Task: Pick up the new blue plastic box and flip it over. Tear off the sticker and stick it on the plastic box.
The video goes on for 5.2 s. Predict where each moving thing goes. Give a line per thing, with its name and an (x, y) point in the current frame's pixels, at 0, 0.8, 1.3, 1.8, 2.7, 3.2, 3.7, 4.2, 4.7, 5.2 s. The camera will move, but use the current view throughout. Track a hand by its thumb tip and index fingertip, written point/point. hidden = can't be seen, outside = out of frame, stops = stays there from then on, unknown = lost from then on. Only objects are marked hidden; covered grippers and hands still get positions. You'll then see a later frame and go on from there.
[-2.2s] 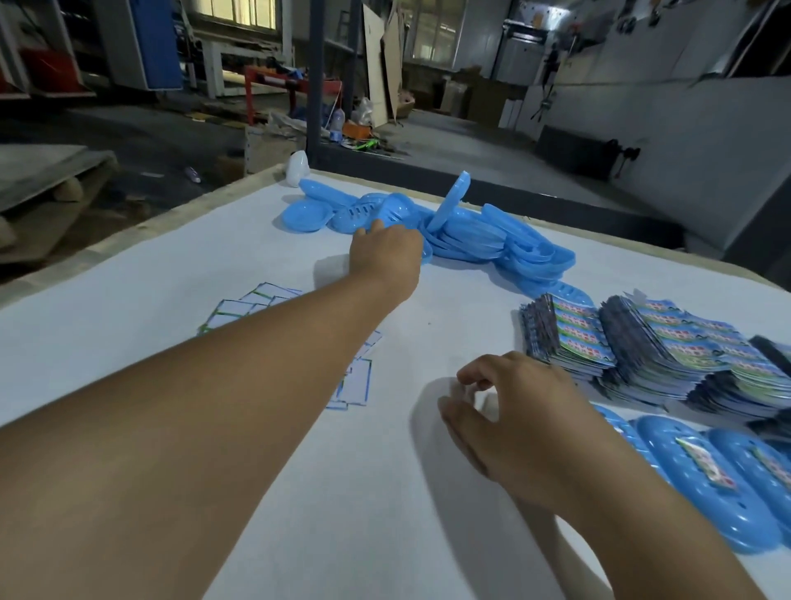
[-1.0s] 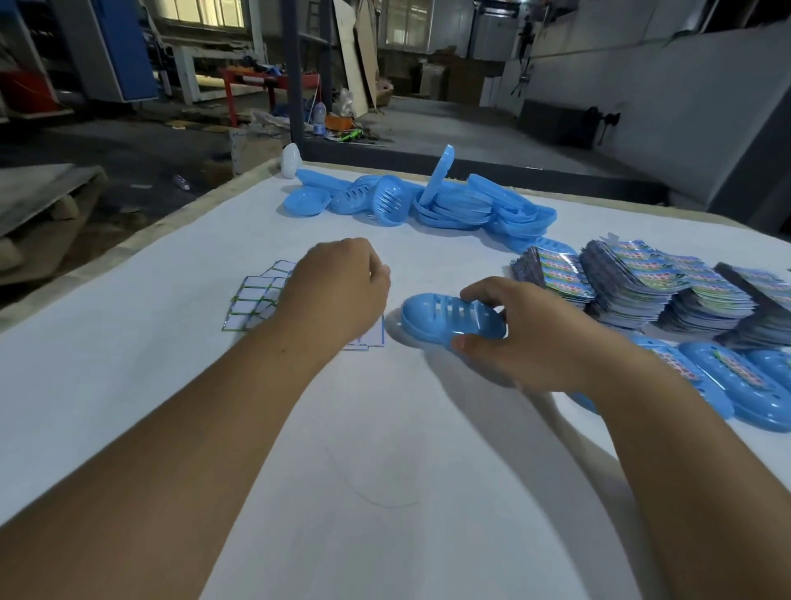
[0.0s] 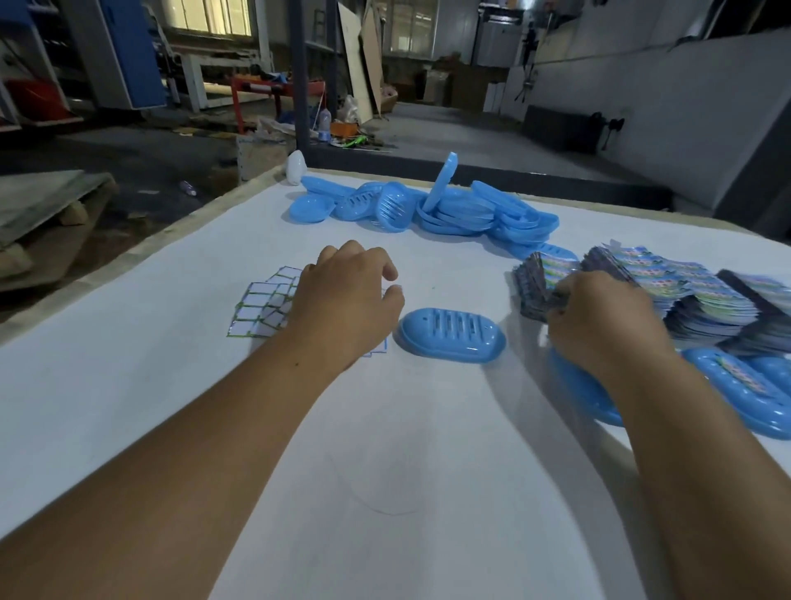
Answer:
sheet of colorful stickers: (556, 275) (414, 274) (462, 299) (457, 308) (467, 321) (465, 324) (465, 325) (464, 321) (430, 323) (352, 328)
small colorful sticker: hidden hidden (464, 258) (457, 267) (462, 274) (458, 273) (458, 274) (461, 277) (464, 281) (471, 285)
small colorful sticker: hidden hidden (463, 284) (457, 293) hidden hidden hidden (464, 305) (432, 306) hidden
left hand: (397, 278)/(391, 265) (404, 258)/(407, 297) (446, 275)/(446, 294) (426, 257)/(427, 276) (454, 266)/(459, 281) (449, 271)/(455, 284) (449, 271)/(454, 286) (445, 267)/(446, 285) (405, 270)/(390, 299) (340, 254)/(319, 278)
right hand: (571, 323)/(562, 315) (437, 294)/(426, 302) (486, 260)/(497, 263) (478, 265)/(489, 269) (467, 276)/(458, 299) (466, 280)/(469, 307) (465, 277)/(465, 305) (473, 273)/(468, 299) (478, 276)/(469, 287) (485, 279)/(479, 297)

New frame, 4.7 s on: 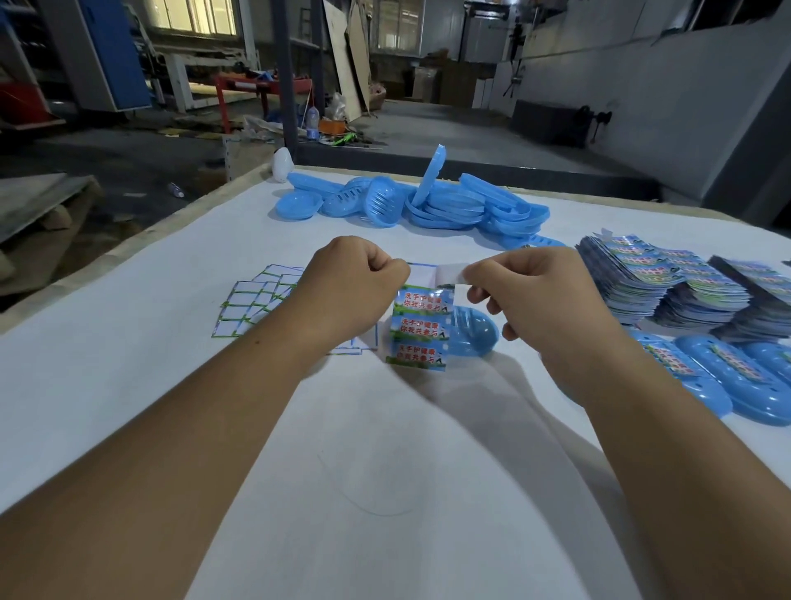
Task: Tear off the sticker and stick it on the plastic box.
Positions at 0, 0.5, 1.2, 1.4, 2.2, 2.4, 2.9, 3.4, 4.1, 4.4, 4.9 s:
sheet of colorful stickers: (421, 318) (339, 326) hidden hidden hidden hidden hidden (310, 309) stops
small colorful sticker: (455, 273) (461, 277) (447, 279) (445, 281) (432, 269) (442, 271) (444, 284) (450, 301) (448, 314) stops
left hand: (394, 265)/(379, 294) (327, 250)/(306, 275) (445, 274)/(442, 287) (438, 276)/(442, 288) (422, 268)/(418, 288) (413, 267)/(410, 291) (416, 277)/(412, 301) (438, 286)/(417, 312) (435, 299)/(414, 316) stops
right hand: (469, 268)/(459, 279) (475, 271)/(470, 289) (449, 271)/(450, 282) (449, 274)/(445, 286) (442, 289)/(418, 284) (464, 268)/(463, 282) (466, 266)/(459, 272) (462, 284)/(478, 306) (453, 301)/(481, 326) stops

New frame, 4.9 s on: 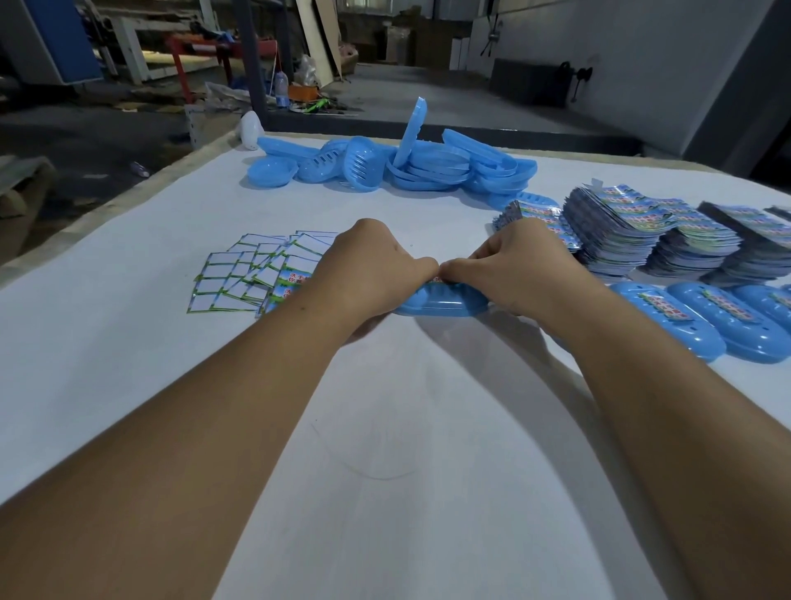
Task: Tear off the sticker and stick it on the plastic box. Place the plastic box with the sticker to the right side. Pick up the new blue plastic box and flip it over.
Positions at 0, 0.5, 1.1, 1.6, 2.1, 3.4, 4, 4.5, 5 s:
blue slotted plastic soap box: (440, 296) (440, 296) (440, 296) (428, 289) (516, 330) hidden hidden hidden hidden
blue slotted plastic soap box: (410, 132) (410, 132) (410, 132) (410, 132) (410, 132) (410, 132) (410, 132) (426, 132) (414, 195)
blue slotted plastic soap box: hidden hidden hidden hidden hidden (444, 152) (444, 152) (444, 152) (460, 183)
left hand: (428, 263)/(402, 280) (430, 265)/(409, 287) (427, 265)/(413, 263) (396, 207)/(384, 207) (407, 220)/(391, 215) (356, 221)/(349, 235) (397, 166)/(382, 145) (437, 139)/(423, 138) (410, 203)/(407, 196)
right hand: (438, 265)/(469, 289) (435, 268)/(466, 288) (439, 261)/(474, 278) (408, 307)/(409, 239) (460, 302)/(524, 302) (439, 284)/(444, 276) (433, 287)/(440, 289) stops

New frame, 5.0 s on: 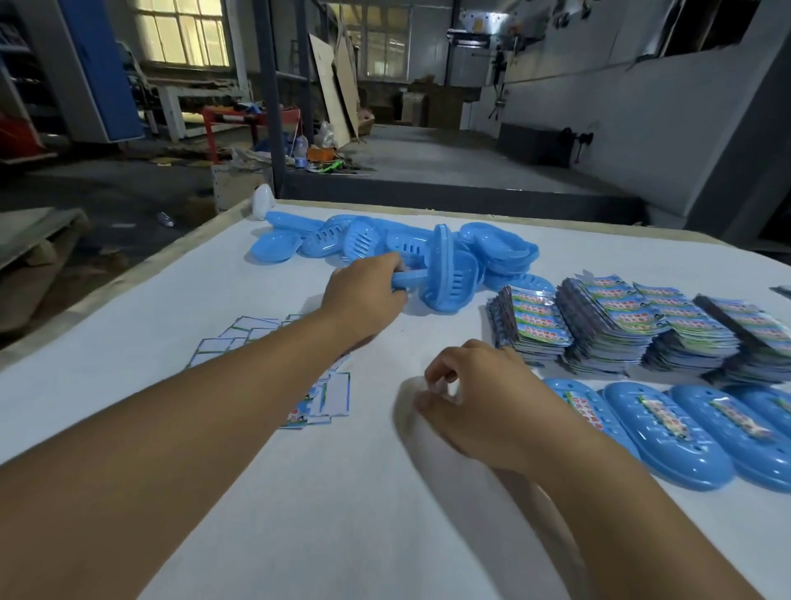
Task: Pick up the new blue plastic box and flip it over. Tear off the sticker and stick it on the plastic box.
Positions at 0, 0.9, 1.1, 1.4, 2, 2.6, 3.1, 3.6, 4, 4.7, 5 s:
blue slotted plastic soap box: (408, 278) (420, 335) (416, 376) (418, 399) (415, 406) stops
sheet of colorful stickers: (309, 401) hidden hidden hidden (290, 402) (344, 347) (413, 354) (412, 358) (413, 364) (407, 381) (407, 375)
small colorful sticker: hidden hidden hidden hidden hidden (360, 320) (422, 323) (421, 328) (418, 332) stops
left hand: (403, 286)/(400, 280) (400, 316)/(386, 316) (413, 394)/(404, 297) (408, 425)/(424, 326) (329, 360)/(289, 335) (358, 292)/(337, 263) (391, 315)/(374, 281) (398, 321)/(384, 287) (406, 327)/(392, 301) (410, 338)/(400, 327) (408, 330)/(389, 321)
right hand: (415, 388)/(426, 382) (420, 369)/(439, 317) (429, 411)/(429, 338) (424, 433)/(422, 362) (430, 380)/(429, 326) (419, 335)/(426, 319) (426, 328)/(442, 301) (423, 332)/(448, 307) (413, 331)/(416, 353) (424, 347)/(432, 370) (426, 339)/(424, 369)

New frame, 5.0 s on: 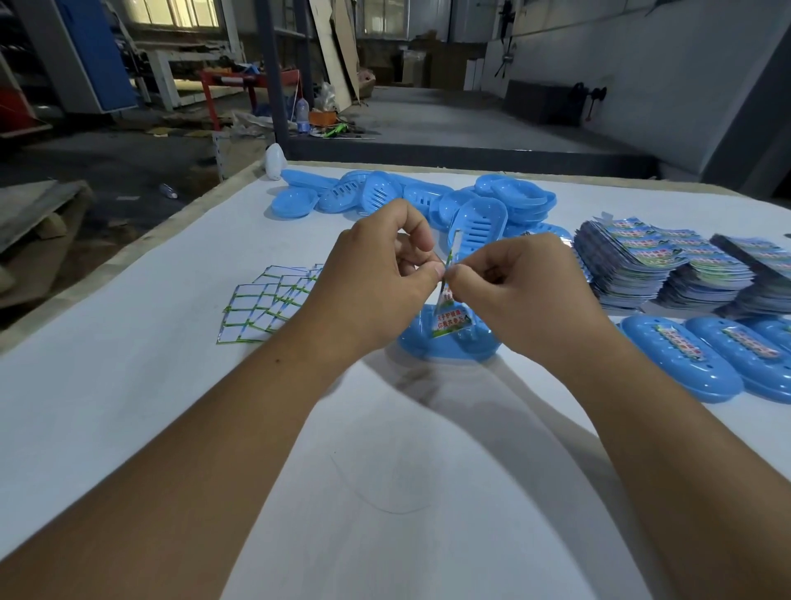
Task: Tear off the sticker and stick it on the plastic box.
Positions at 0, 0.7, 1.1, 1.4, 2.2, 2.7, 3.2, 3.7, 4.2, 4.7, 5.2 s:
sheet of colorful stickers: (449, 289) (447, 286) (425, 282) (389, 301) (357, 345) (357, 345) (357, 345) (357, 345) hidden hidden hidden
small colorful sticker: (449, 268) (444, 269) (447, 268) (458, 272) (446, 284) (450, 286) (445, 276) (453, 280) (449, 296) (447, 316) (450, 316)
left hand: (439, 264)/(424, 251) (433, 264)/(416, 248) (390, 259)/(380, 240) (371, 272)/(360, 258) (443, 271)/(428, 288) (451, 275)/(445, 291) (449, 263)/(431, 281) (442, 269)/(429, 282) (442, 288)/(426, 299) (431, 303)/(402, 321) (440, 304)/(405, 317)
right hand: (456, 271)/(456, 297) (449, 262)/(452, 285) (466, 262)/(465, 287) (472, 266)/(470, 285) (452, 276)/(462, 297) (453, 280)/(462, 298) (446, 268)/(451, 289) (471, 272)/(473, 293) (461, 287)/(480, 310) (458, 305)/(489, 325) (453, 308)/(481, 325)

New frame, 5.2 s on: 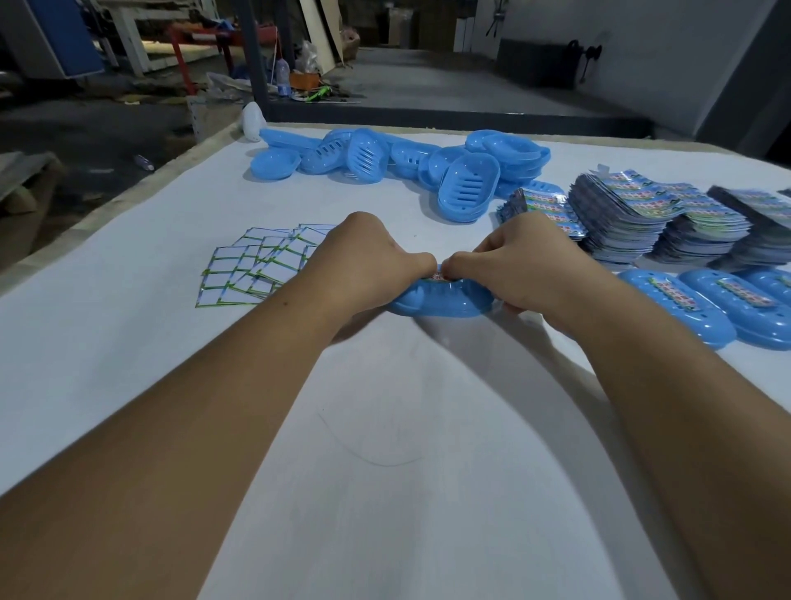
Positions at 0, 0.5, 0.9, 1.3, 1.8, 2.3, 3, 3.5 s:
blue slotted plastic soap box: (441, 293) (441, 293) (441, 293) (441, 293) (441, 293) (472, 299) (580, 322) (592, 329)
small colorful sticker: (440, 273) (441, 275) (441, 275) (441, 274) (454, 275) (468, 276) hidden hidden
left hand: (430, 261)/(394, 276) (432, 265)/(400, 273) (433, 261)/(401, 268) (434, 261)/(401, 253) (397, 205)/(376, 221) (401, 216)/(378, 229) (401, 221)/(380, 237) (411, 225)/(391, 242)
right hand: (443, 265)/(472, 283) (444, 268)/(466, 289) (442, 260)/(472, 288) (443, 262)/(480, 283) (423, 265)/(427, 235) (428, 292)/(441, 251) (538, 281)/(535, 262) (530, 272)/(531, 263)

